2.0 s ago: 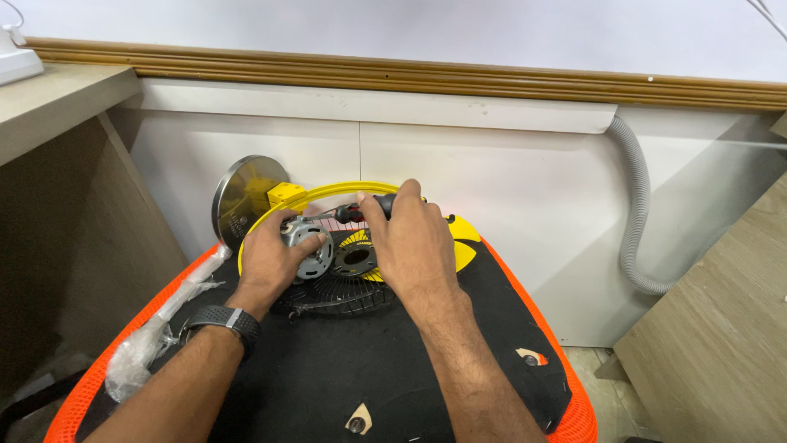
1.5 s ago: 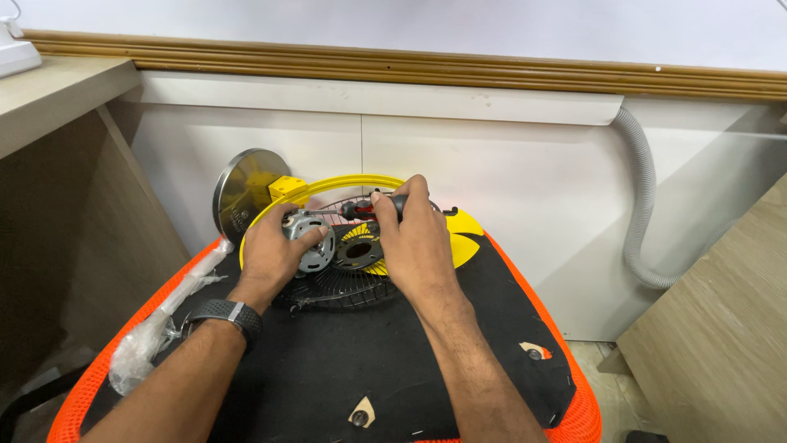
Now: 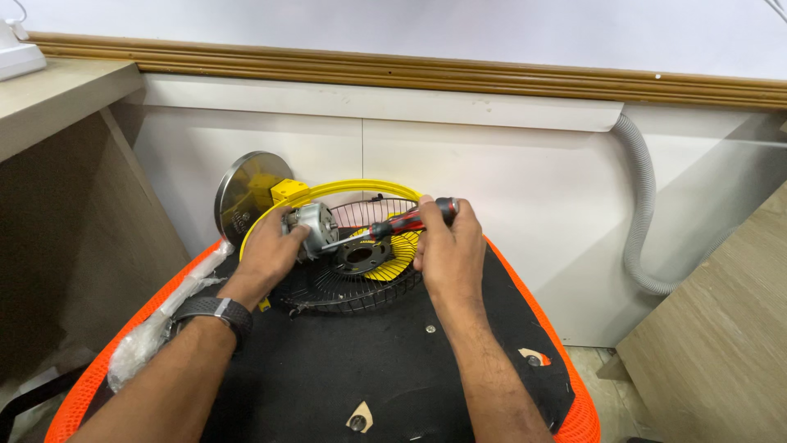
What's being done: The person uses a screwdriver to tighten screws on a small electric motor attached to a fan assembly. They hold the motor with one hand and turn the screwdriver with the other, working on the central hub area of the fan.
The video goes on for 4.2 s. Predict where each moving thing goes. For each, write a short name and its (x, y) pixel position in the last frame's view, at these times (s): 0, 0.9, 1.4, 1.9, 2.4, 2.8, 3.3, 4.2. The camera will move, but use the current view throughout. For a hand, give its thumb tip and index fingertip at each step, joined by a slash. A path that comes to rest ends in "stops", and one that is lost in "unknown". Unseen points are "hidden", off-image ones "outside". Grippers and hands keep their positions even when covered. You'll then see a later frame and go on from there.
red and black screwdriver: (396, 225) (381, 233) (374, 237) (380, 239) (388, 244) (379, 244) (383, 239) (382, 239)
right hand: (425, 198)/(425, 217) (395, 221)/(398, 225) (394, 224)/(395, 226) (403, 232)/(409, 220) (419, 236)/(425, 226) (403, 224)/(408, 234) (412, 220)/(417, 235) (398, 240)/(409, 217)

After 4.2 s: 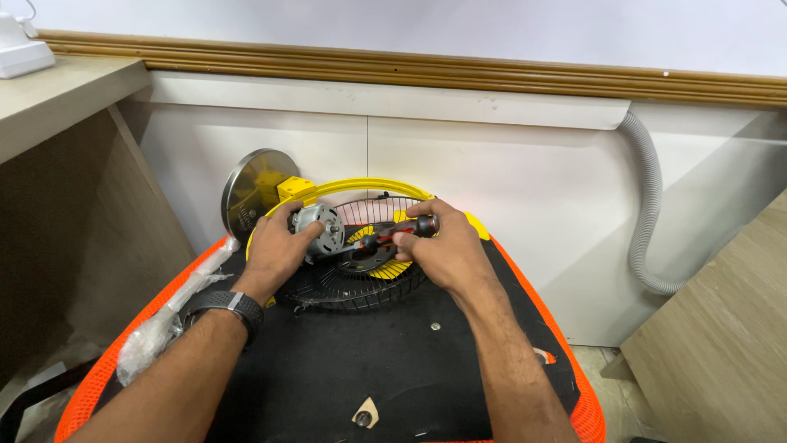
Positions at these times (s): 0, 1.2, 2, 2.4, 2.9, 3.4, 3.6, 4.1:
left hand: (321, 226)/(298, 204) (320, 229)/(297, 205) (328, 229)/(306, 204) (331, 229)/(306, 204) (331, 230)/(305, 203) (331, 227)/(295, 207) (329, 227)/(293, 221) (292, 240)/(275, 227)
right hand: (402, 238)/(413, 215) (411, 227)/(412, 211) (421, 238)/(424, 214) (417, 238)/(423, 215) (420, 230)/(429, 227) (420, 228)/(430, 237) (411, 231)/(412, 209) (418, 242)/(427, 224)

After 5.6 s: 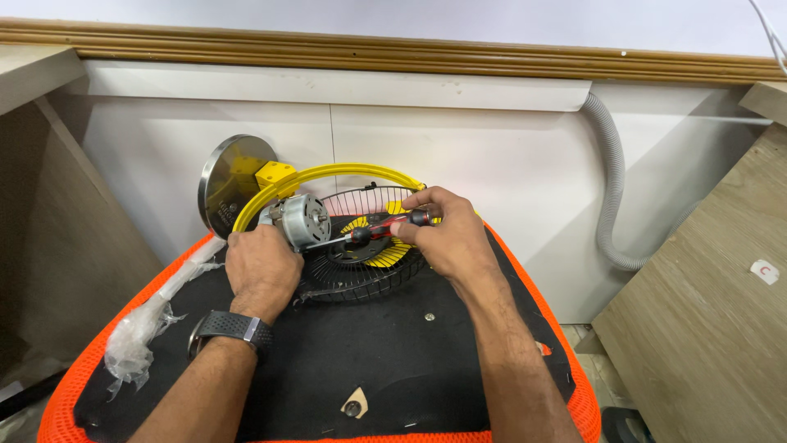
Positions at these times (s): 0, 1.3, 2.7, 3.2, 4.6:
right hand: (396, 226)/(407, 206) (392, 224)/(401, 192) (403, 213)/(400, 193) (397, 207)/(395, 189) (395, 210)/(405, 215)

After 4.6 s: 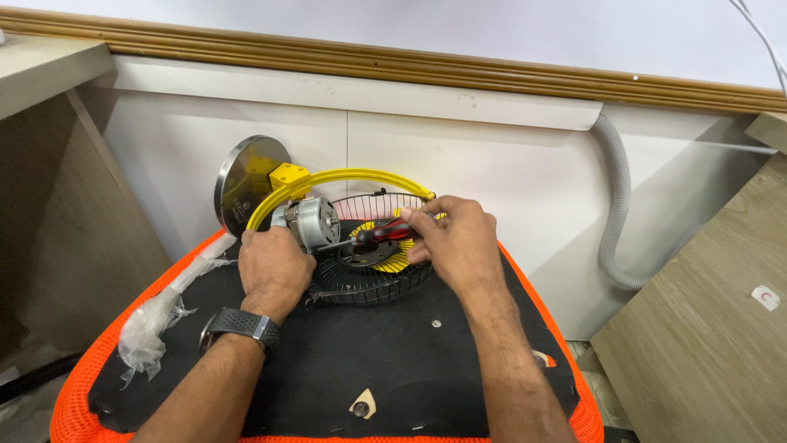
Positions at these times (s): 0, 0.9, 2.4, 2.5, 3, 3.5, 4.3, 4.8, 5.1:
left hand: (308, 260)/(289, 254) (312, 262)/(290, 256) (313, 264)/(290, 254) (313, 264)/(290, 254) (310, 265)/(289, 256) (306, 263)/(289, 257) (294, 271)/(296, 265) (312, 272)/(295, 274) (305, 246)/(279, 190)
right hand: (409, 218)/(419, 222) (414, 214)/(419, 206) (419, 224)/(428, 235) (412, 227)/(420, 209) (413, 218)/(416, 206) (420, 240)/(424, 218) (438, 228)/(440, 215) (431, 212)/(437, 228) (430, 225)/(431, 211)

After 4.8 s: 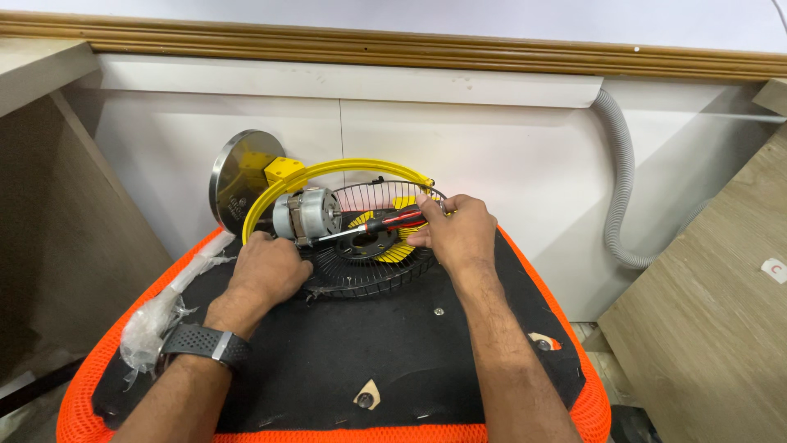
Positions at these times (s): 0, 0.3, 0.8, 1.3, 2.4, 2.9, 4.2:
red and black screwdriver: (386, 221) (388, 219) (384, 213) (385, 203) stops
left hand: (308, 264)/(291, 267) (299, 237)/(270, 182) (306, 254)/(306, 184) (298, 247)/(301, 183) (311, 245)/(301, 180) stops
right hand: (424, 196)/(431, 213) (423, 209)/(424, 196) (407, 188)/(417, 196) (402, 179)/(418, 191) (389, 185)/(403, 188) (386, 194)/(406, 191) (386, 195)/(396, 191)

